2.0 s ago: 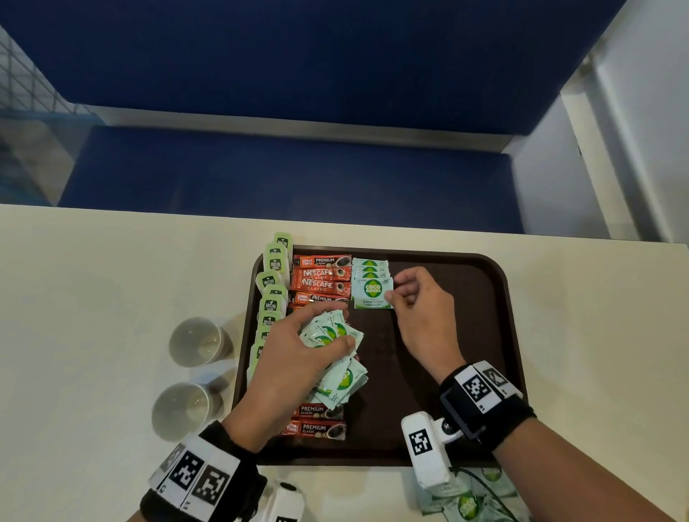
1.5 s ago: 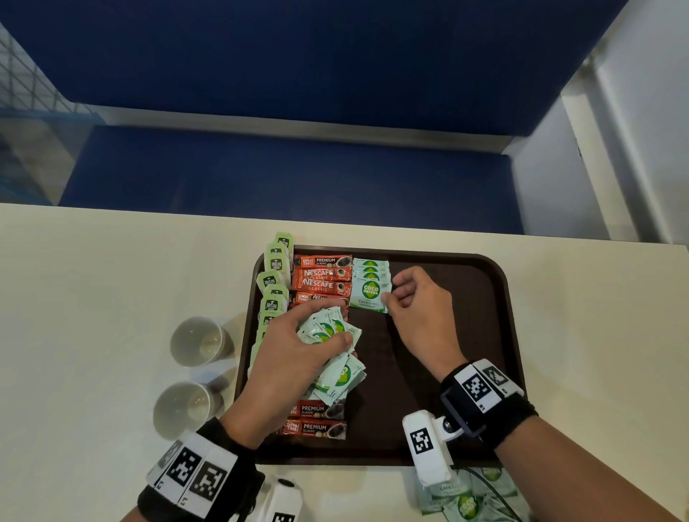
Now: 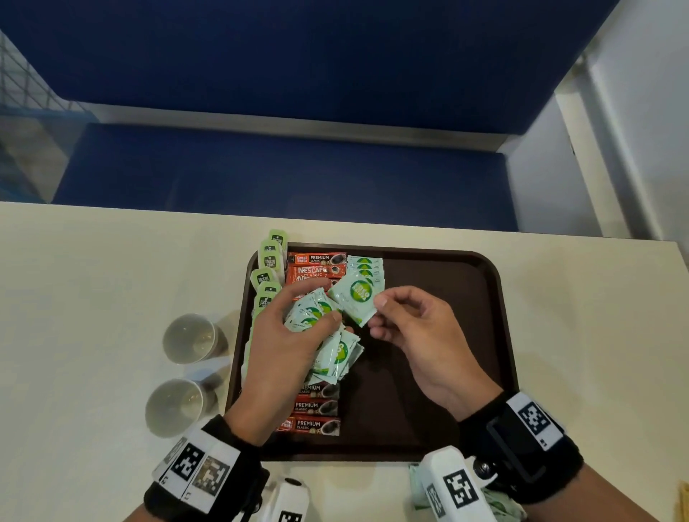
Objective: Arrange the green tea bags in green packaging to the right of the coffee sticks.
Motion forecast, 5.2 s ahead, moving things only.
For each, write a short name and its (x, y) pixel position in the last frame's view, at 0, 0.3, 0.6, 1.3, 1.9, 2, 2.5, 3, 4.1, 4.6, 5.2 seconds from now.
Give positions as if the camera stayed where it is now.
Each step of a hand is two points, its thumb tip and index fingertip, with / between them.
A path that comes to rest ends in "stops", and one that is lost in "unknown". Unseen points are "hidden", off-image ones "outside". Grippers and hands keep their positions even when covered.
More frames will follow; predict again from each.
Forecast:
bunch of green tea bags: (325, 337) (335, 357) (336, 370) (336, 362) (323, 335) (324, 334) (327, 329) (327, 325) (335, 367) (332, 366) (325, 337)
green tea bag: hidden hidden hidden hidden hidden hidden hidden (373, 327) (371, 304) (365, 305) (366, 306)
left hand: (341, 315)/(330, 283) (356, 340)/(358, 299) (355, 355)/(361, 317) (354, 343)/(360, 309) (339, 317)/(335, 280) (339, 317)/(335, 281) (343, 303)/(338, 273) (352, 312)/(341, 276) (357, 354)/(360, 315) (354, 354)/(359, 314) (346, 313)/(341, 285)
right hand: (379, 299)/(375, 300) (391, 299)/(385, 293) (394, 290)/(385, 289) (367, 304)/(386, 277) (366, 304)/(385, 278) (365, 304)/(383, 278) (372, 288)/(391, 273) (383, 312)/(384, 312) (388, 294)/(387, 285) (383, 293)/(388, 279) (350, 349)/(356, 341)

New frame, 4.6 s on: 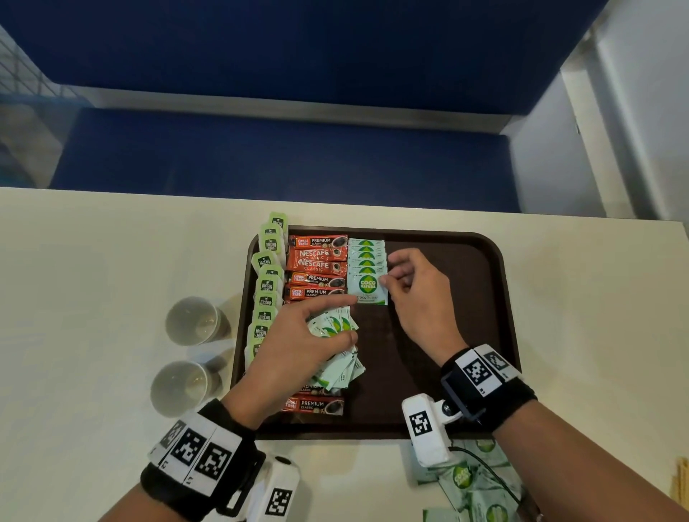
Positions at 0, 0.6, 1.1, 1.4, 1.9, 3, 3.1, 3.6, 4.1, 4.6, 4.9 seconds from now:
bunch of green tea bags: (335, 347) (328, 317) (317, 302) (334, 331) (322, 326) (312, 325) (312, 324) (310, 324) (323, 314) (318, 310) (330, 340)
green tea bag: hidden hidden (378, 293) (372, 289) (367, 326) (368, 295) stops
green tea bag: hidden hidden hidden hidden hidden hidden hidden hidden hidden (358, 318) (371, 300)
left hand: (357, 334)/(361, 295) (349, 293)/(343, 266) (326, 283)/(323, 257) (356, 296)/(351, 286) (338, 301)/(339, 302) (333, 297)/(331, 293) (333, 297)/(332, 291) (333, 297)/(331, 289) (336, 286)/(343, 277) (338, 287)/(336, 276) (361, 312)/(355, 305)
right hand: (385, 275)/(391, 261) (353, 330)/(358, 322) (395, 300)/(389, 297) (392, 291)/(385, 285) (387, 300)/(390, 300) (379, 302)/(386, 274) (379, 301)/(387, 273) (378, 301)/(388, 273) (345, 314)/(353, 312) (372, 312)/(368, 305) (389, 302)/(383, 292)

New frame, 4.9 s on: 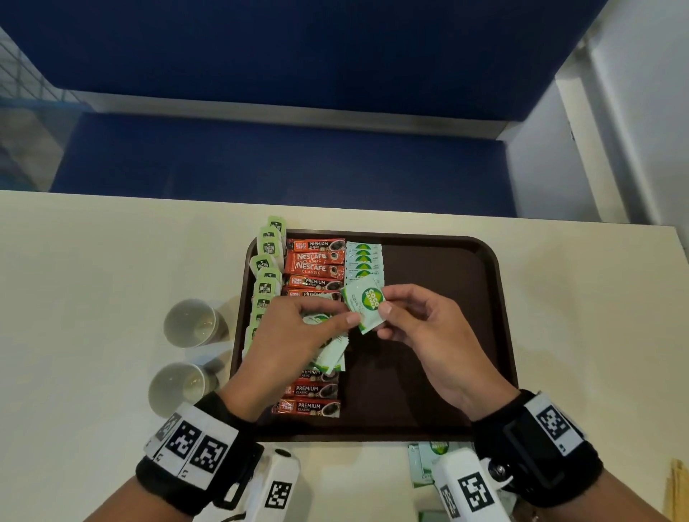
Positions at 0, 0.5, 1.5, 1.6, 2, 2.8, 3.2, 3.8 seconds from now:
bunch of green tea bags: (326, 342) (317, 338) (307, 335) (307, 334) (308, 335) (330, 312) (322, 339) (314, 337)
green tea bag: hidden hidden hidden hidden hidden (350, 313) (366, 317) (367, 316)
left hand: (357, 314)/(351, 307) (343, 316)/(338, 307) (332, 308)/(329, 300) (332, 309)/(329, 301) (332, 309)/(328, 301) (338, 271)/(352, 274) (347, 312)/(342, 316) (336, 309)/(333, 309)
right hand: (385, 304)/(379, 295) (385, 320)/(390, 307) (366, 319)/(385, 285) (367, 319)/(386, 284) (368, 318)/(386, 284) (350, 314)/(360, 297) (381, 316)/(376, 303) (380, 313)/(390, 294)

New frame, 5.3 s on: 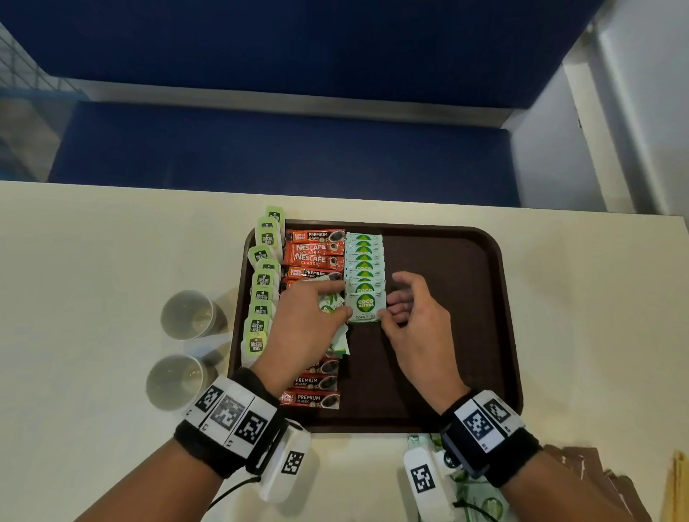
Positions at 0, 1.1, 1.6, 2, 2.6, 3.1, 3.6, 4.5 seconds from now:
bunch of green tea bags: (334, 322) (332, 330) (329, 322) (338, 313) (310, 321) (309, 323) (316, 331) (329, 331)
green tea bag: hidden hidden hidden hidden (383, 323) (371, 326) (365, 313) (365, 307)
left hand: (351, 304)/(344, 277) (350, 317)/(347, 292) (349, 308)/(342, 283) (357, 278)/(360, 271) (336, 298)/(333, 301) (333, 299)/(330, 302) (336, 315)/(340, 304) (342, 317)/(347, 301)
right hand: (381, 310)/(394, 276) (383, 310)/(397, 281) (385, 308)/(401, 281) (353, 322)/(357, 314) (399, 317)/(396, 315) (367, 339)/(387, 306) (361, 322)/(385, 292) (367, 318)/(386, 289)

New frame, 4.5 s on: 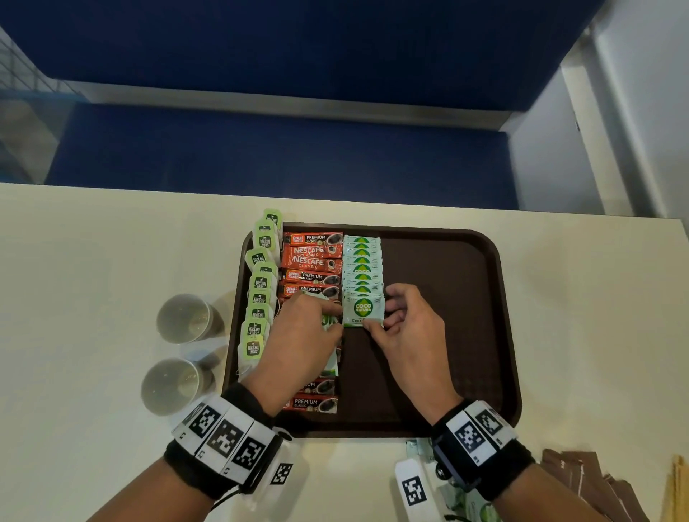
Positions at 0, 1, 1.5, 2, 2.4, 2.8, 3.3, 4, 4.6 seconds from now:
bunch of green tea bags: (326, 335) (321, 324) (299, 288) (317, 324) (322, 320) (314, 315) (305, 312) (333, 319) (330, 332)
green tea bag: hidden hidden (360, 313) (365, 333) (366, 325) (364, 324) (363, 318) hidden hidden
green tea bag: hidden hidden hidden hidden hidden hidden hidden (347, 319) (371, 331)
left hand: (340, 320)/(344, 305) (335, 300)/(345, 293) (310, 289)/(334, 281) (351, 331)/(344, 333) (351, 333)/(345, 325) (344, 327)/(340, 322) (331, 314)/(331, 311) (366, 347)/(355, 261) (348, 315)/(350, 304)
right hand: (365, 322)/(384, 292) (372, 314)/(392, 294) (374, 317)/(377, 307) (381, 338)/(384, 343) (382, 328)/(387, 333) (364, 341)/(383, 328) (365, 334)/(381, 322) (354, 307)/(355, 295) (376, 315)/(381, 296)

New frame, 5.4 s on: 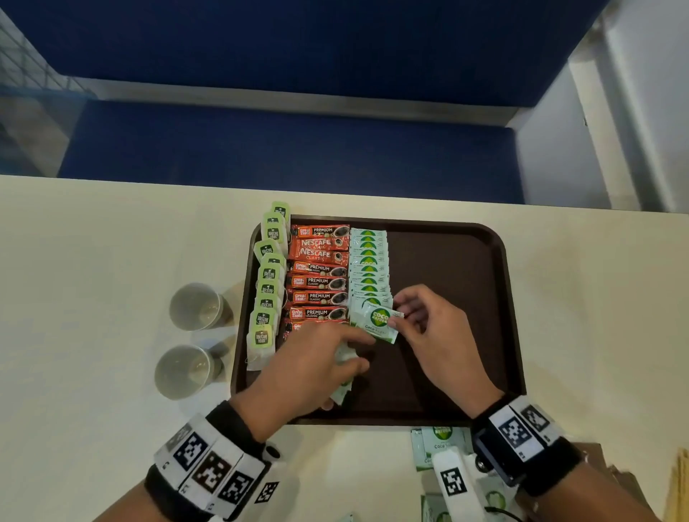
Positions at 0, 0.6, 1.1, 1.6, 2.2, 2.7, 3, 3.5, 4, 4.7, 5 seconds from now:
bunch of green tea bags: (342, 372) (346, 377) (342, 326) (328, 314) (321, 328) (319, 329) (323, 332) (325, 333) (326, 332) hidden hidden
green tea bag: hidden hidden hidden (384, 298) (376, 329) (374, 335) (372, 320) (371, 319) (374, 352) stops
left hand: (367, 363)/(377, 341) (369, 365)/(377, 321) (365, 304)/(359, 304) (347, 311)/(343, 296) (338, 322)/(334, 309) (334, 324)/(332, 312) (338, 326)/(334, 312) (342, 330)/(335, 315) (342, 322)/(332, 311) (355, 316)/(351, 308) (361, 316)/(360, 313)
right hand: (390, 322)/(395, 308) (382, 314)/(395, 288) (372, 313)/(384, 306) (399, 306)/(394, 291) (387, 315)/(381, 311) (376, 342)/(391, 304) (373, 325)/(391, 292) (370, 323)/(390, 291) (376, 320)/(395, 294) (388, 323)/(395, 320) (378, 366)/(390, 337)

